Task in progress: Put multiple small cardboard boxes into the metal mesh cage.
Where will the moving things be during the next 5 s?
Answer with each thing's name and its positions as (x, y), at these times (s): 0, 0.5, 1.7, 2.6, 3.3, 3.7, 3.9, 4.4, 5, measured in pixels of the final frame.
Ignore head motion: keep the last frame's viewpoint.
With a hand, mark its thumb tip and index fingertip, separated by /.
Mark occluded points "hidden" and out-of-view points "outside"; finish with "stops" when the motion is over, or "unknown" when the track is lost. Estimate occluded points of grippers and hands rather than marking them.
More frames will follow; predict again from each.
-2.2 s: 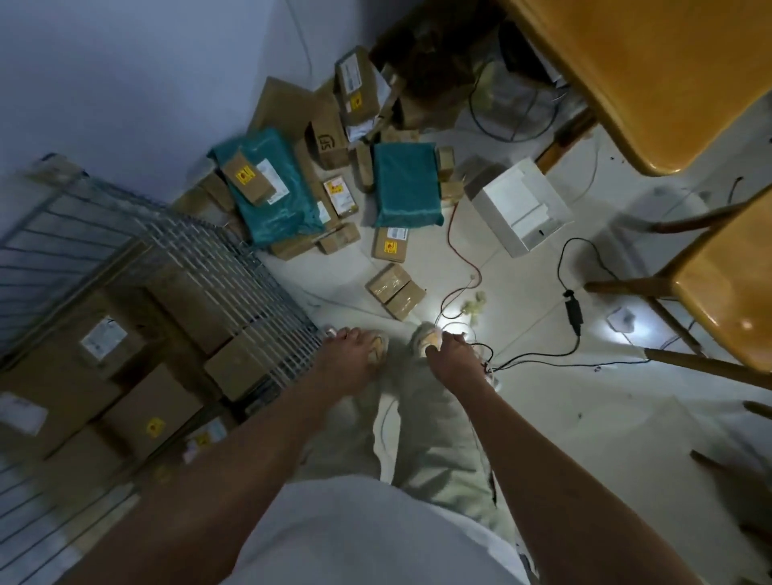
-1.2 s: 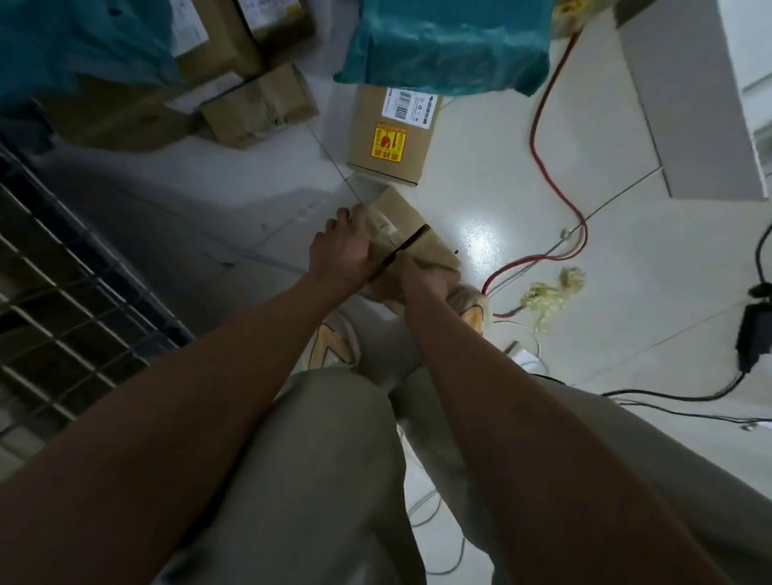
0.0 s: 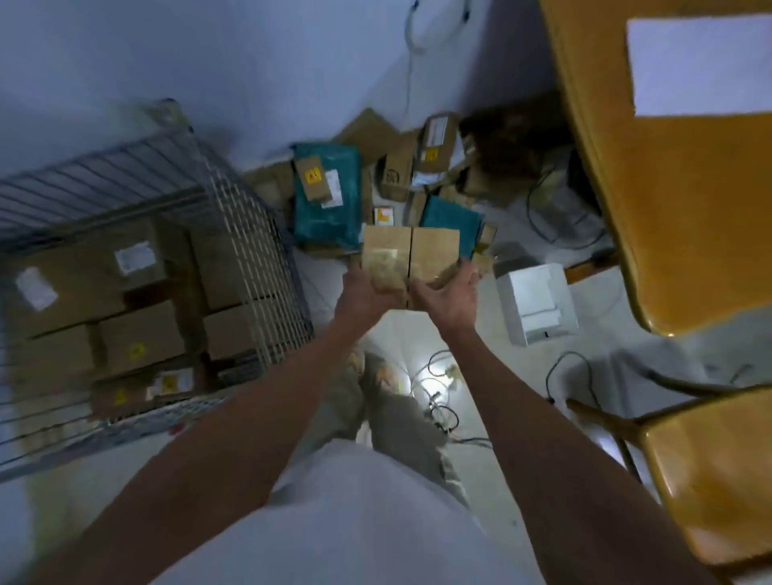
small cardboard box with clear tape: (386, 259) (203, 335) outside outside (60, 365) (163, 355) (180, 367) (197, 382) (209, 368)
small plain brown cardboard box: (434, 259) (240, 303) outside outside (121, 346) (221, 342) (233, 353) (224, 373) (236, 354)
left hand: (411, 295)/(371, 273) (267, 357)/(219, 346) outside outside (69, 373)/(55, 354) (172, 356)/(156, 354) (182, 383)/(175, 375) (205, 387)/(195, 384) (209, 387)/(197, 367)
right hand: (408, 280)/(456, 263) (245, 353)/(275, 269) outside outside/(25, 381) (112, 363)/(164, 348) (199, 345)/(256, 349) (217, 362)/(268, 351) (222, 378)/(229, 377) (231, 377)/(258, 340)

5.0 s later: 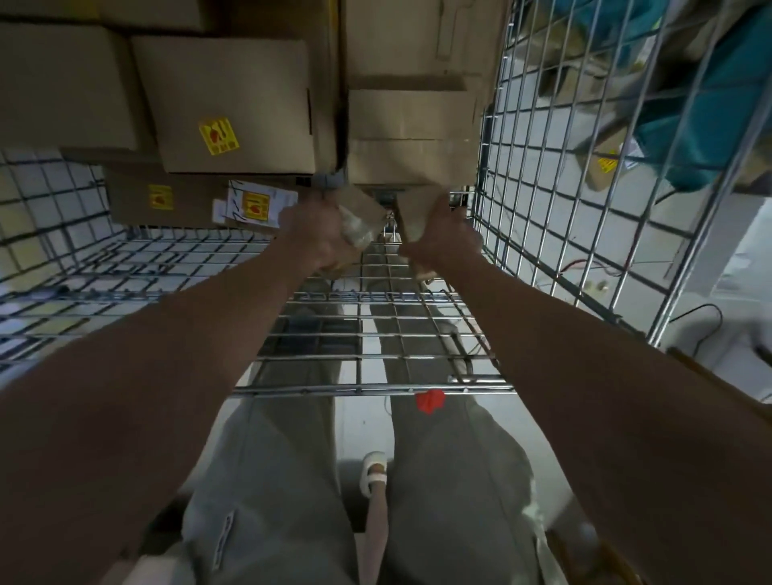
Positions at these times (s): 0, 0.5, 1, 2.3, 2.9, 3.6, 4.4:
left hand: (357, 256)/(329, 210) (330, 256)/(338, 206) (348, 233)/(364, 223) outside/(759, 486) outside outside outside/(761, 104)
right hand: (398, 252)/(447, 198) (438, 260)/(428, 200) (461, 241)/(433, 203) outside/(744, 547) outside outside outside

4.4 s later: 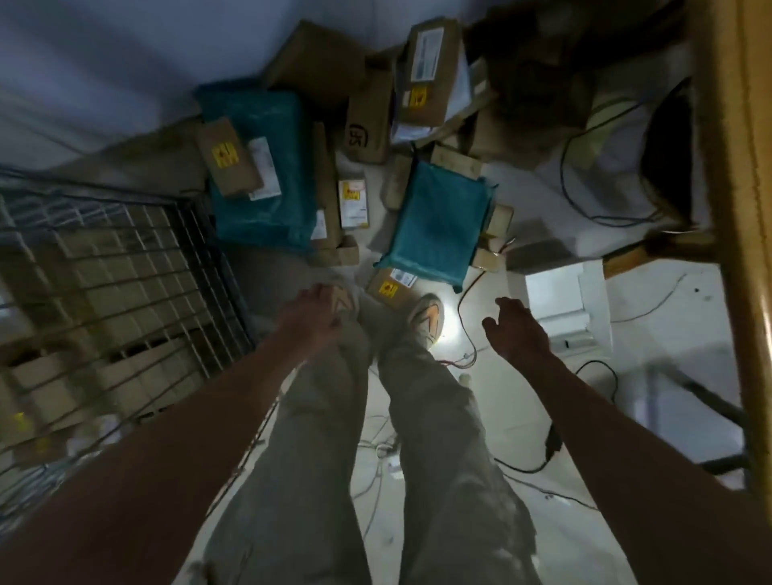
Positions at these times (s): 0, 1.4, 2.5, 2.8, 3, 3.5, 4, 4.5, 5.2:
small cardboard box with handwritten marking: (334, 255) (312, 270) outside outside outside outside (106, 463) (180, 425) (103, 466)
small taped cardboard box with yellow sticker: (487, 257) (386, 221) outside outside outside (110, 465) (212, 418) (231, 406) (194, 423)
left hand: (336, 320)/(326, 289) (292, 229)/(264, 210) outside outside outside outside (91, 463)/(99, 435) (166, 430)/(176, 410) (80, 474)/(90, 461)
right hand: (488, 319)/(496, 301) (389, 236)/(414, 241) outside outside outside (34, 544)/(51, 506) (178, 439)/(175, 417) (208, 424)/(201, 402) (151, 456)/(155, 428)

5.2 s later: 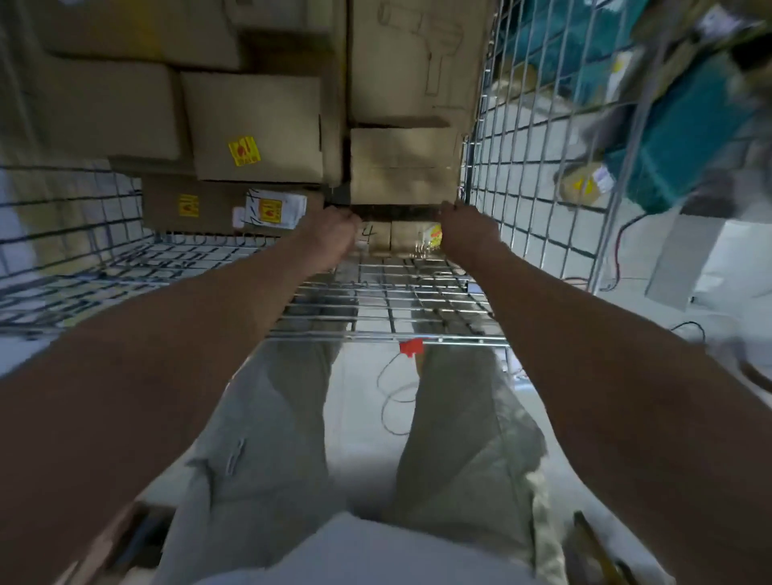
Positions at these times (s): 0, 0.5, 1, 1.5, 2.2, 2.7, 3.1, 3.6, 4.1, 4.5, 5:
small taped cardboard box with yellow sticker: (416, 238) (440, 242) (440, 242) (440, 242) hidden hidden hidden hidden hidden hidden hidden
small cardboard box with large white label: hidden (661, 77) (661, 77) (661, 77) (661, 77) (661, 77) (661, 77) (666, 75) (671, 82) outside outside
small cardboard box with glossy tape: hidden hidden (727, 82) (727, 82) (727, 82) (727, 82) (727, 82) (709, 78) (736, 75) outside outside
left hand: (346, 235)/(348, 227) (454, 347)/(455, 305) outside/(770, 466) outside outside outside (733, 82)/(714, 77) (666, 95)/(648, 80) (672, 102)/(651, 88) outside outside
right hand: (447, 240)/(451, 213) (556, 358)/(568, 330) outside/(745, 568) outside outside outside outside (711, 93)/(724, 67) (719, 98)/(744, 88) outside outside

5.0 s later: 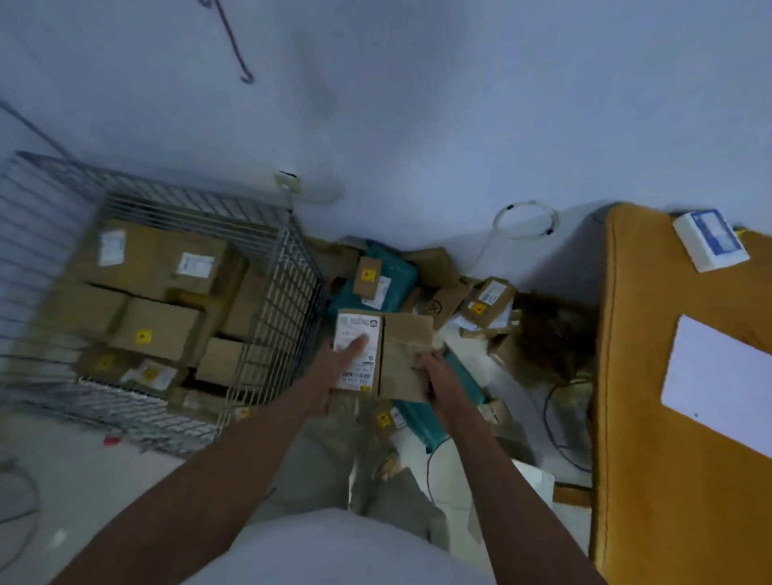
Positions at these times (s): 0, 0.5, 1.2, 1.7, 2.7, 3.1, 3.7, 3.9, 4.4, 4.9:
small cardboard box with large white label: (357, 352) (202, 386) (75, 373) (158, 382) (186, 393) (181, 394) (176, 395) (166, 393) hidden hidden
small cardboard box with glossy tape: (405, 357) (249, 391) (119, 382) (191, 393) (212, 372) (230, 406) (219, 409) (209, 406) hidden hidden
left hand: (372, 338)/(364, 352) (195, 363)/(187, 373) (78, 387)/(63, 374) (156, 384)/(154, 383) (190, 379)/(188, 389) (180, 383)/(179, 393) (174, 402)/(172, 408) (156, 376)/(156, 392) (85, 433)/(119, 418) (145, 543)/(183, 496)
right hand: (412, 362)/(412, 351) (255, 399)/(264, 389) (119, 377)/(153, 365) (190, 383)/(208, 393) (209, 391)/(235, 362) (244, 409)/(248, 388) (234, 410)/(236, 394) (224, 408)/(235, 392) (123, 454)/(153, 451) outside/(208, 581)

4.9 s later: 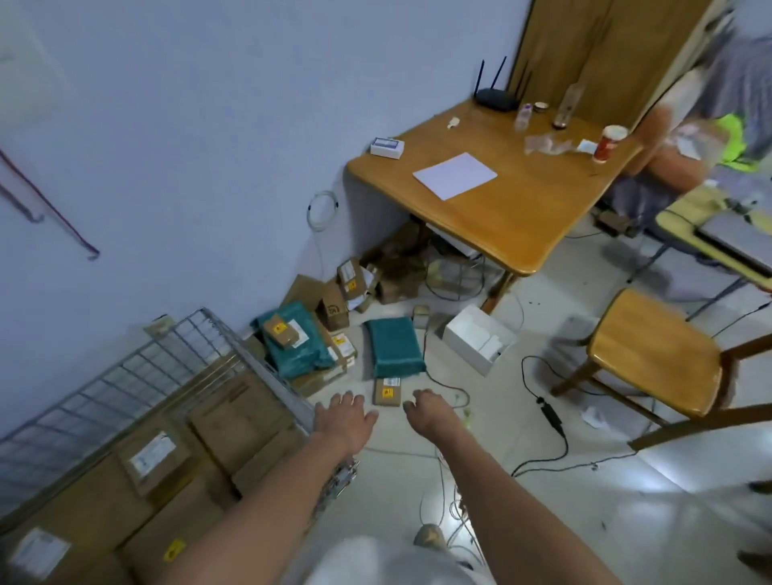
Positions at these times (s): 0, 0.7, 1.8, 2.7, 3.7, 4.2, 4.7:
small box with white label and yellow sticker: (344, 346) (344, 346) (344, 346) (351, 350) (353, 345) (351, 295) (310, 261)
small brown box with white shipping label: (420, 316) (420, 316) (420, 316) (414, 303) (389, 323) (374, 282) (325, 241)
left hand: (373, 407)/(359, 397) (387, 333)/(372, 342) (367, 305)/(359, 309) (359, 350)/(346, 338) (358, 362)/(355, 335) (361, 311)/(349, 284) (335, 273)/(299, 235)
right hand: (409, 402)/(415, 402) (448, 338)/(460, 340) (419, 292)/(420, 282) (410, 302)/(424, 304) (393, 337)/(386, 316) (383, 295)/(370, 276) (349, 253)/(303, 234)

